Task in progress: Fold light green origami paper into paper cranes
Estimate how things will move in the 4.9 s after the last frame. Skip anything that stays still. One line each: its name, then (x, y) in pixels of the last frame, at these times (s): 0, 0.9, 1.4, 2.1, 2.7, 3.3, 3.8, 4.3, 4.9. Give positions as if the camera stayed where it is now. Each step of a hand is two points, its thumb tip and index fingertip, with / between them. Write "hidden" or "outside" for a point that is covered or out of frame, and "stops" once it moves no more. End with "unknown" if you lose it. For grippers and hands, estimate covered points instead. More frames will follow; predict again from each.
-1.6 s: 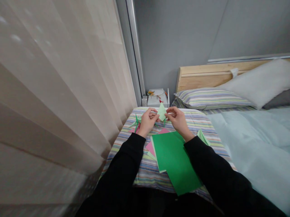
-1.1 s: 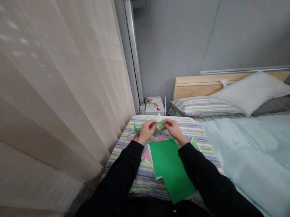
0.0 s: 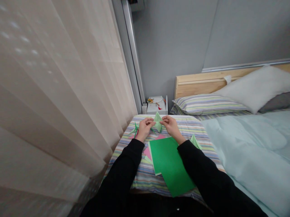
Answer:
right hand: (159, 119)/(159, 118) (157, 124)/(156, 126) (159, 121)/(160, 123) (158, 123)/(162, 123) (157, 123)/(160, 122) (162, 121)/(159, 123) (158, 122)/(160, 125) (158, 121)/(159, 121) (159, 120)/(161, 124)

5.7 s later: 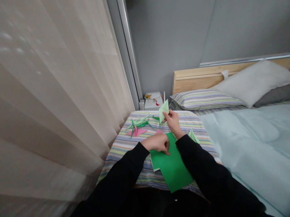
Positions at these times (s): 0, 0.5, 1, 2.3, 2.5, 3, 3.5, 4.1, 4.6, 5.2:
light green origami crane: (164, 111) (163, 110) (166, 112) (166, 127) (166, 129) (168, 129) (166, 127) (164, 131) (163, 131) (167, 132)
dark green paper sheets: (170, 161) (171, 162) (165, 147) (169, 159) stops
left hand: (169, 156)/(166, 152) (168, 158)/(171, 147) (158, 129)/(156, 126) unknown

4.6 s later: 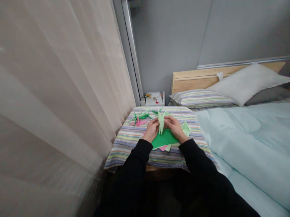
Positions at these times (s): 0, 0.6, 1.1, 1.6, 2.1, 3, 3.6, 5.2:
light green origami crane: (161, 121) (165, 121) (164, 122) (166, 124) (168, 127) (166, 127) (161, 120) (165, 126)
left hand: (163, 121)/(161, 119) (165, 121)/(163, 119) (165, 122)/(162, 119) (168, 122)/(167, 122) (171, 126)/(168, 128) (171, 127)/(167, 126) (162, 119)/(162, 119) unknown
right hand: (163, 119)/(162, 119) (163, 121)/(166, 123) (164, 120)/(168, 117) (165, 118)/(164, 116) (169, 115)/(169, 114) (168, 116)/(168, 114) (165, 117)/(165, 117) (168, 117)/(167, 116)

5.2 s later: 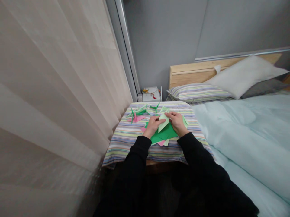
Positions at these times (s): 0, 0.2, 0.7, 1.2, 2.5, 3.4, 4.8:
light green origami crane: (163, 122) (163, 121) (159, 117) (156, 116) (163, 116) (160, 114) (161, 113)
right hand: (165, 112)/(164, 111) (167, 110)/(166, 109) (162, 114)/(162, 112) stops

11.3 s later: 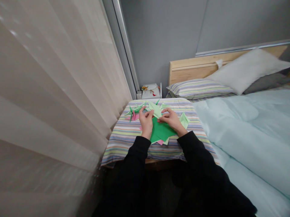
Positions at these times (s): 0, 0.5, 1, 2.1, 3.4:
light green origami crane: (156, 110) (160, 110) (160, 110) (159, 110) (164, 128)
left hand: (154, 110)/(148, 108) (160, 112)/(157, 112) (161, 113)/(158, 118) (156, 110)/(152, 107) (171, 129)/(165, 125)
right hand: (159, 118)/(163, 113) (158, 117)/(160, 118) (159, 114)/(164, 119) (163, 111)/(166, 111) (174, 131)/(179, 131)

